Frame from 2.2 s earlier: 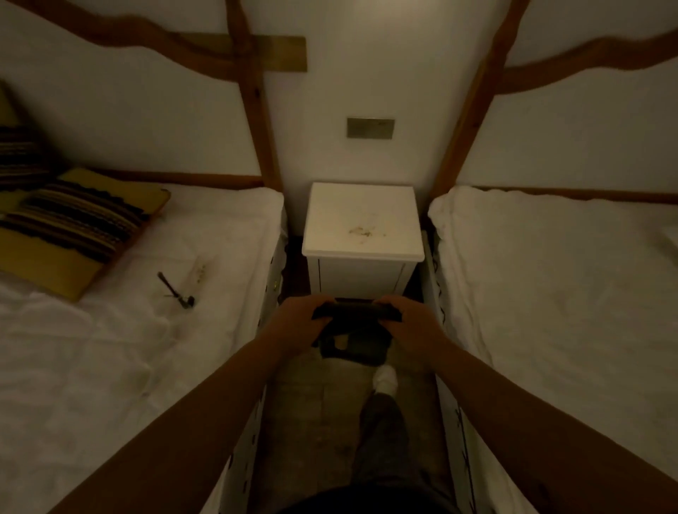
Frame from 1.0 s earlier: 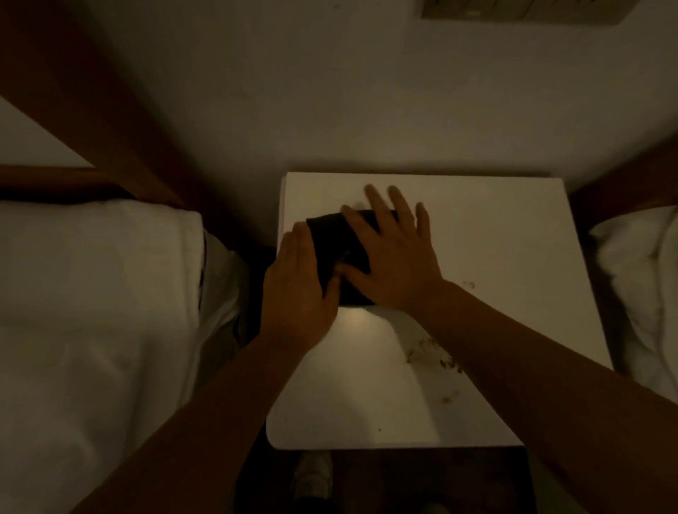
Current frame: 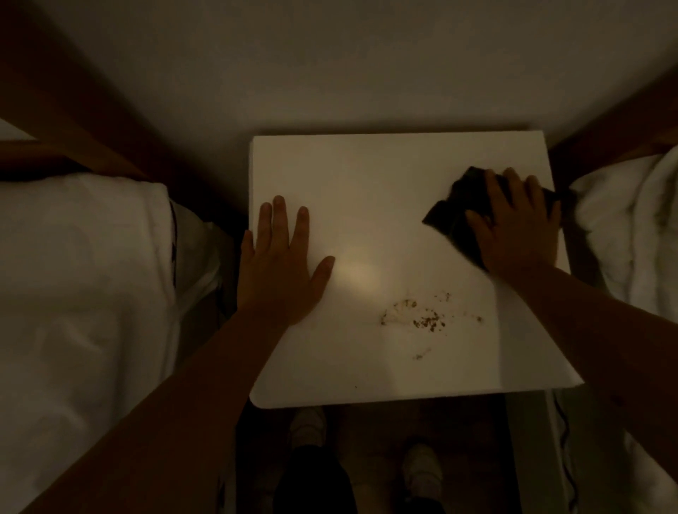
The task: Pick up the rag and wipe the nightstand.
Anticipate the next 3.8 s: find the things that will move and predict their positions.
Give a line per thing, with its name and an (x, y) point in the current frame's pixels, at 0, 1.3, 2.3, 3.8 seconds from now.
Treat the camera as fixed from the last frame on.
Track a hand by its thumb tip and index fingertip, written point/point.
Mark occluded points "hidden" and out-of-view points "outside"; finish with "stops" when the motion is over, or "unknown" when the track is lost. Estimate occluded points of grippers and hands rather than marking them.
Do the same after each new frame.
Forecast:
dark green rag: (487, 215) (446, 245) (501, 259) (365, 368)
left hand: (329, 254)/(299, 208) (338, 328)/(310, 284) (335, 325)/(311, 288) (321, 342)/(308, 304)
right hand: (470, 209)/(490, 176) (440, 264)/(435, 228) (488, 282)/(484, 248) (325, 398)/(344, 347)

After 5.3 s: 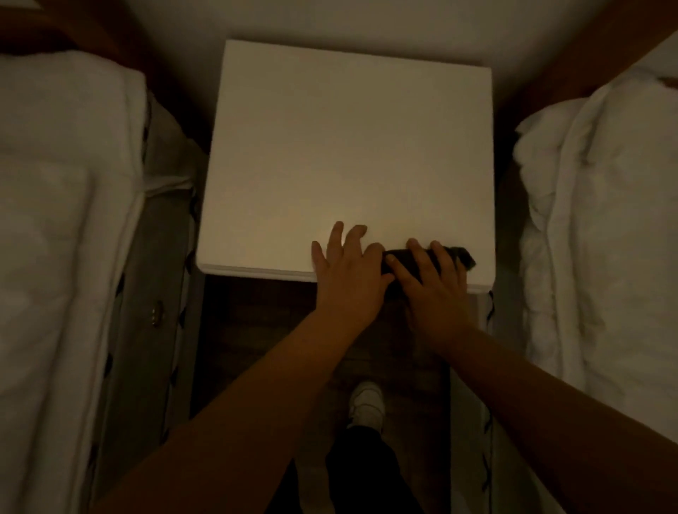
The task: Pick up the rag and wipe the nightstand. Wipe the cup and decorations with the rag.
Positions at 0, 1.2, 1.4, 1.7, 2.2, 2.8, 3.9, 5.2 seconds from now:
dark green rag: (426, 262) outside outside outside outside outside outside outside
left hand: (387, 273)/(376, 251) outside outside outside outside outside outside outside
right hand: (405, 303)/(393, 253) outside outside outside outside outside outside outside

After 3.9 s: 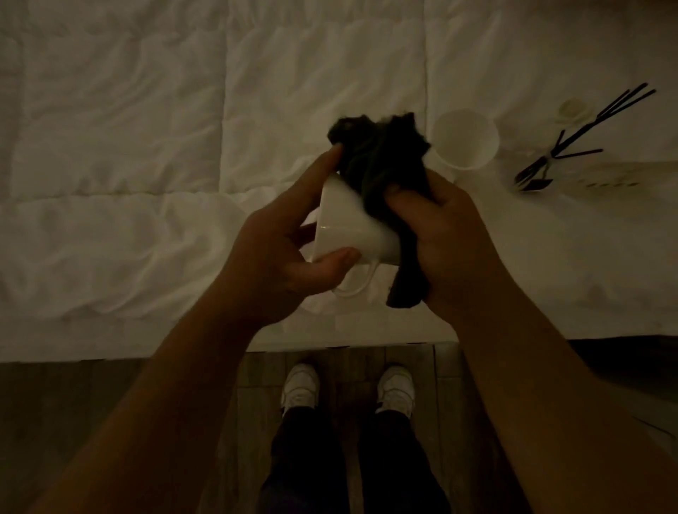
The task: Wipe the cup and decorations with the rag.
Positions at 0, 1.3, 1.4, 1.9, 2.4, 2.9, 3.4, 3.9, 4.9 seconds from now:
dark green rag: (388, 180) (458, 174) (449, 190) (464, 200) (403, 219) (435, 197) (411, 242) (516, 248) (540, 139)
white cup: (355, 228) (387, 220) (390, 219) (366, 218) (359, 197) (352, 178) (380, 156) (354, 147) (358, 145)
white cup: (464, 141) (464, 141) (464, 141) (464, 141) (464, 141) (464, 141) (464, 141) (464, 141) (458, 201)
left hand: (357, 247)/(326, 145) (373, 214)/(355, 167) (386, 220)/(351, 147) (407, 257)/(318, 145) (371, 268)/(389, 187) (395, 209)/(295, 112) (411, 191)/(333, 112) (389, 177)/(324, 104) (502, 233)/(482, 136)
right hand: (386, 174)/(368, 157) (444, 172)/(442, 147) (442, 185)/(433, 163) (465, 192)/(475, 165) (365, 292)/(344, 248) (434, 223)/(441, 180) (422, 213)/(397, 196) (541, 238)/(525, 207) (514, 143)/(506, 142)

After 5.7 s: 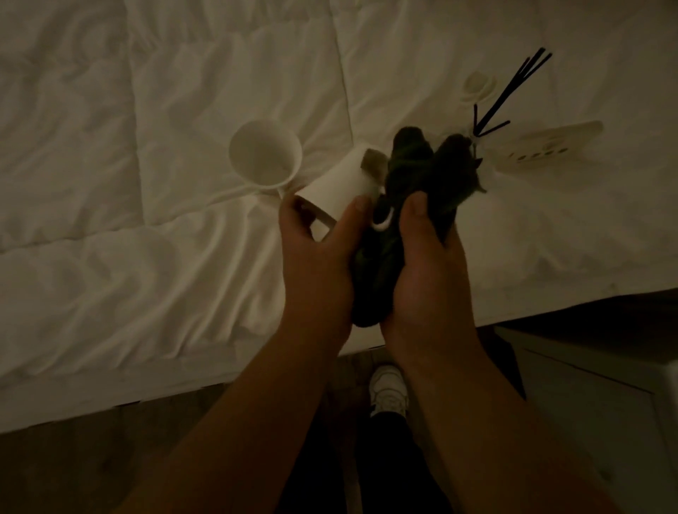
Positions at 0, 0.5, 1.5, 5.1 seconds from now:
dark green rag: (408, 207) (395, 203) (429, 209) (624, 147)
white cup: (344, 189) (335, 196) (398, 242) (365, 137)
reed diffuser with white flower: (474, 140) (474, 140) (474, 140) (544, 175)
left hand: (364, 201)/(330, 180) (379, 190)/(326, 164) (421, 268)/(379, 159) (560, 154)/(562, 143)
right hand: (405, 194)/(399, 166) (387, 204)/(409, 144) (415, 191)/(402, 187) (616, 143)/(598, 117)

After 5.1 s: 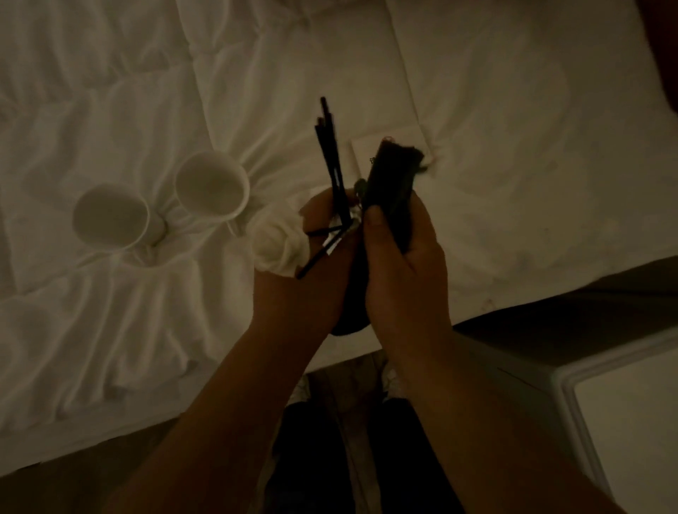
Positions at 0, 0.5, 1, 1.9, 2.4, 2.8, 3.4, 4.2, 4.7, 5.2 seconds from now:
dark green rag: (386, 207) (381, 231) (377, 251) (473, 251) (550, 200) (482, 178) (420, 178) (459, 213) (457, 206) (487, 176)
reed diffuser with white flower: (345, 228) (339, 199) (334, 174) (320, 169) stops
no-smoking sign: (390, 150) (390, 150) (390, 150) (390, 150) (411, 159) (455, 192) (455, 160) (438, 196) (435, 190) (434, 184)

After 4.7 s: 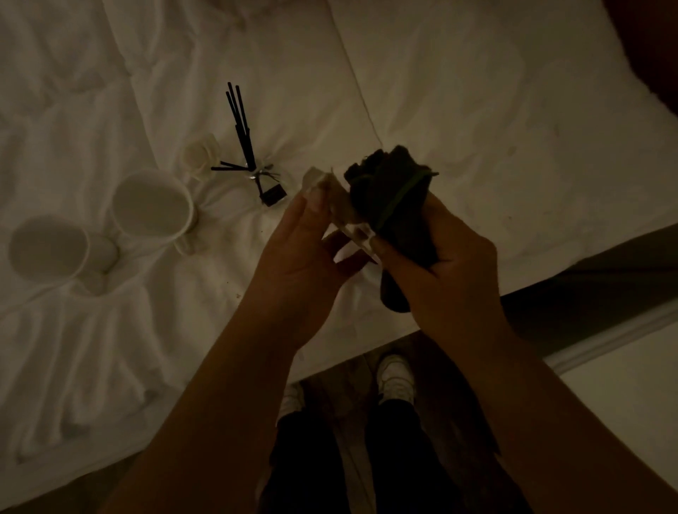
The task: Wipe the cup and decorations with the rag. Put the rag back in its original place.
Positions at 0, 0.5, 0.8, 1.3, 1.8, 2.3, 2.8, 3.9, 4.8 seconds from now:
dark green rag: (392, 207) (421, 172) (395, 266) (432, 283) (458, 284) hidden hidden hidden hidden
no-smoking sign: (362, 193) (363, 187) (352, 138) (376, 146) (372, 141) hidden hidden hidden hidden
right hand: (368, 230)/(386, 179) (408, 191)/(411, 153) (399, 279)/(397, 239) (432, 299)/(434, 257) (499, 231)/(453, 196) unknown

